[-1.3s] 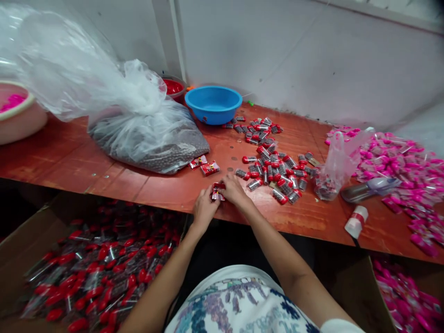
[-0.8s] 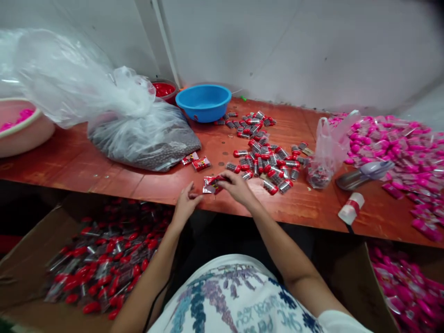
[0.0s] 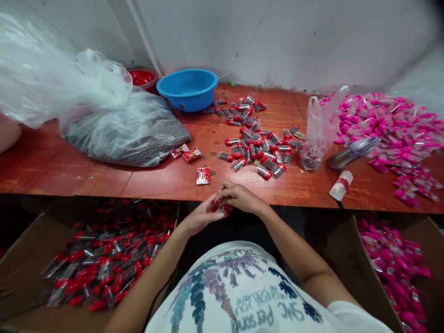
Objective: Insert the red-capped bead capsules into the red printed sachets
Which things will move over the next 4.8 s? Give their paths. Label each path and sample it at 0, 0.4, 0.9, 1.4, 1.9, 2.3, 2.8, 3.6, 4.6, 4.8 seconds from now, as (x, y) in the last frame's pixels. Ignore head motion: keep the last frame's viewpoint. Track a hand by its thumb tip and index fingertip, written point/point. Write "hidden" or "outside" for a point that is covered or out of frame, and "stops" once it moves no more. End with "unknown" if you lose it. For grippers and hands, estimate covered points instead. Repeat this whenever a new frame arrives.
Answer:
bunch of red printed sachets: (221, 206) (219, 194) (213, 191) (206, 188) (207, 185) (214, 186) (219, 186) (220, 188) (223, 189) (223, 191)
red-capped bead capsule: (239, 166) (239, 166) (239, 166) (237, 165) (230, 185) (239, 184) (245, 183) (241, 184) (244, 184) (245, 183)
left hand: (221, 215)/(226, 193) (227, 194)/(226, 187) (222, 188)/(219, 186) (212, 182)/(210, 182) (215, 180)/(212, 179) (222, 184)/(217, 179) (227, 184)/(225, 184) stops
right hand: (222, 202)/(214, 204) (232, 186)/(231, 183) (227, 188)/(227, 192) (231, 171)/(231, 169) (228, 190)/(229, 177) (236, 189)/(238, 179) (235, 186)/(240, 179) (241, 187)/(241, 180) (246, 186)/(245, 179) (244, 187)/(245, 178)

